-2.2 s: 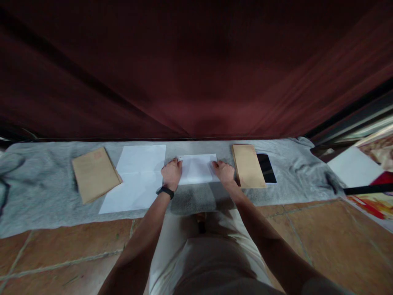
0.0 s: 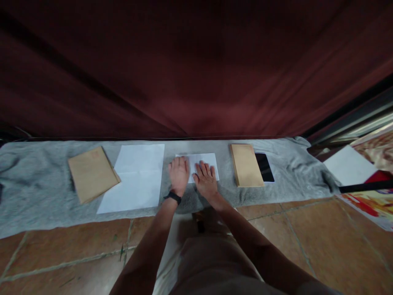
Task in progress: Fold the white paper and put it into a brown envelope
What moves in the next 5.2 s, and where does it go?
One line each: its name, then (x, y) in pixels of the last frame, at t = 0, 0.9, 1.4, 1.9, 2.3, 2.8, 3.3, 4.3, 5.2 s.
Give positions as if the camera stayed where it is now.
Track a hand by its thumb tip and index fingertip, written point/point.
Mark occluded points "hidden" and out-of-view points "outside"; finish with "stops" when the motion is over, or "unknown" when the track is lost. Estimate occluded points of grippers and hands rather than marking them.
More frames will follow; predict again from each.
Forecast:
left hand: (188, 163)/(186, 159) (192, 173)/(188, 162) (188, 174)/(182, 163) (190, 173)/(184, 163) (199, 166)/(195, 157) (190, 168)/(184, 158) (190, 169)/(184, 159) (189, 175)/(184, 165) (186, 173)/(181, 163)
right hand: (195, 176)/(197, 165) (201, 174)/(202, 164) (211, 170)/(213, 162) (196, 167)/(196, 158) (199, 167)/(197, 159) (205, 165)/(207, 156) (198, 172)/(197, 163) (207, 171)/(209, 161) (208, 171)/(210, 161)

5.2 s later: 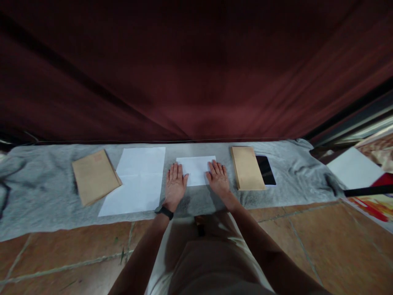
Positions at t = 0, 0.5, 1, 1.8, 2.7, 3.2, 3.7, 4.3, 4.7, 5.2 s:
folded white paper: (196, 170) (196, 171) (202, 159) (195, 181) stops
left hand: (187, 176)/(181, 165) (187, 181)/(184, 170) (203, 170)/(201, 161) (180, 180)/(181, 176) (194, 190)/(194, 177) (203, 197)/(203, 185) (208, 204)/(205, 188) (198, 199)/(199, 185) (200, 182)/(198, 171) (189, 181)/(183, 170)
right hand: (208, 173)/(210, 163) (215, 169)/(216, 165) (214, 167)/(211, 164) (213, 185)/(208, 179) (200, 188)/(195, 179) (201, 183)/(195, 177) (195, 179)/(191, 170) (201, 183)/(197, 173) (201, 187)/(198, 177) (206, 185)/(208, 174)

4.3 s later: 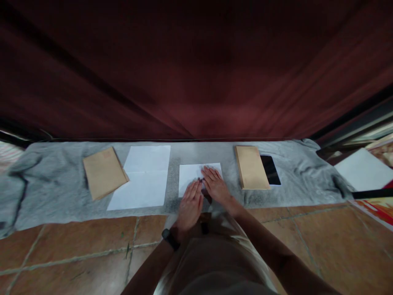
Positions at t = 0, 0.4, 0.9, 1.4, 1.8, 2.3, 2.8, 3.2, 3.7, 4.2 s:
left hand: (202, 196)/(204, 182) (205, 180)/(202, 169) (193, 179)/(187, 168) (203, 183)/(200, 171) (203, 188)/(200, 176) (193, 190)/(189, 177) (193, 190)/(189, 178) (203, 179)/(201, 169) (198, 177)/(195, 166) (191, 181)/(186, 170)
right hand: (205, 180)/(201, 171) (205, 184)/(202, 175) (211, 183)/(212, 172) (216, 183)/(218, 172) (216, 183)/(218, 172) (209, 183)/(208, 172) (202, 180)/(201, 170) (204, 180)/(201, 170) (206, 177)/(206, 167) (218, 177)/(221, 166)

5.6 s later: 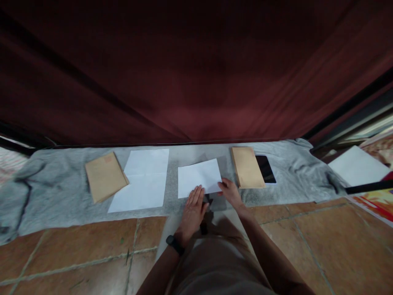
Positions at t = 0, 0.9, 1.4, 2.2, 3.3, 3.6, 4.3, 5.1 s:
left hand: (206, 204)/(205, 189) (184, 190)/(183, 184) (179, 183)/(188, 180) (185, 186)/(180, 177) (200, 185)/(197, 176) (198, 185)/(196, 175) (198, 184)/(195, 174) (209, 187)/(208, 177)
right hand: (217, 182)/(216, 185) (218, 188)/(211, 184) (227, 176)/(226, 177) (224, 187)/(221, 179) (202, 188)/(199, 178) (202, 188)/(199, 178) (202, 184)/(200, 175) (213, 182)/(213, 171)

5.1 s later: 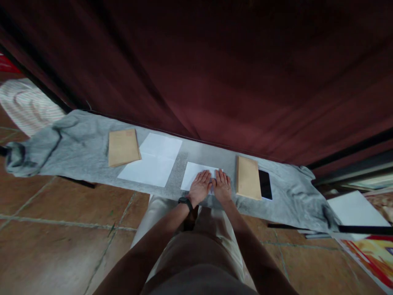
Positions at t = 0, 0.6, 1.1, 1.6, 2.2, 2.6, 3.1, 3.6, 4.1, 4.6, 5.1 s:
folded white paper: (202, 179) (204, 179) (203, 179) (203, 178) (202, 178) (203, 179) (203, 178) (203, 178) (208, 170) (202, 163) (203, 177)
left hand: (210, 183)/(211, 174) (195, 175)/(193, 165) (206, 201)/(206, 190) (203, 204)/(206, 191) (207, 180)/(204, 169) (199, 176)/(194, 165) (203, 189)/(204, 177) (207, 201)/(208, 188) (207, 190)/(207, 178) (201, 173)/(202, 174) (197, 174)/(195, 174)
right hand: (214, 180)/(216, 171) (215, 180)/(218, 171) (202, 183)/(199, 176) (207, 175)/(207, 167) (209, 187)/(209, 177) (209, 187)/(209, 177) (215, 188)/(215, 178) (222, 187)/(224, 180) (226, 176)/(222, 176) (202, 190)/(195, 182) (218, 188)/(212, 181)

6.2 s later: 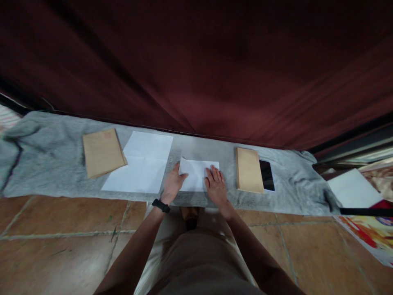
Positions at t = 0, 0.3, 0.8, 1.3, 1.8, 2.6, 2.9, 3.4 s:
left hand: (186, 174)/(180, 166) (193, 179)/(193, 167) (200, 193)/(201, 180) (198, 191)/(200, 180) (196, 192)/(199, 181) (191, 176)/(186, 164) (197, 178)/(194, 166) (190, 180)/(186, 168)
right hand: (206, 180)/(207, 170) (207, 180)/(207, 169) (209, 175)/(210, 166) (213, 170)/(212, 163) (213, 168)/(212, 162) (209, 177)/(212, 167) stops

